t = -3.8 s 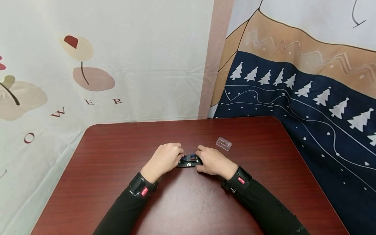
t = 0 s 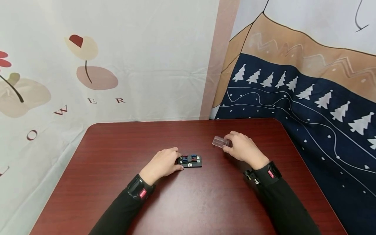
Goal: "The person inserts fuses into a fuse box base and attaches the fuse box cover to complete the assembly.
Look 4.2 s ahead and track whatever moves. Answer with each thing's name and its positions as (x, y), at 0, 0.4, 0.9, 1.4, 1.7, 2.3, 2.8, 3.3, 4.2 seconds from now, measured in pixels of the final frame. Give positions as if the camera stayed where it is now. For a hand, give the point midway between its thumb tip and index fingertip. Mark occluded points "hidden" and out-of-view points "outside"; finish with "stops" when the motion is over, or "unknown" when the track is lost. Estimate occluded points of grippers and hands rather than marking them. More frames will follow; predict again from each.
clear plastic fuse box cover: (220, 142) (210, 144) (193, 153) (189, 156) stops
right hand: (226, 144) (215, 145) (198, 155) (194, 157) stops

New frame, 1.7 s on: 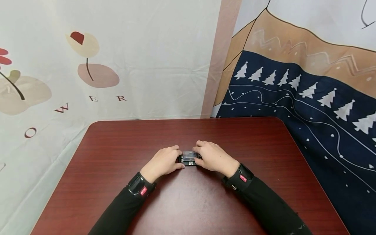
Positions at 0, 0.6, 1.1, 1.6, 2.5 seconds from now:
left hand: (183, 164) (184, 163) (187, 157) stops

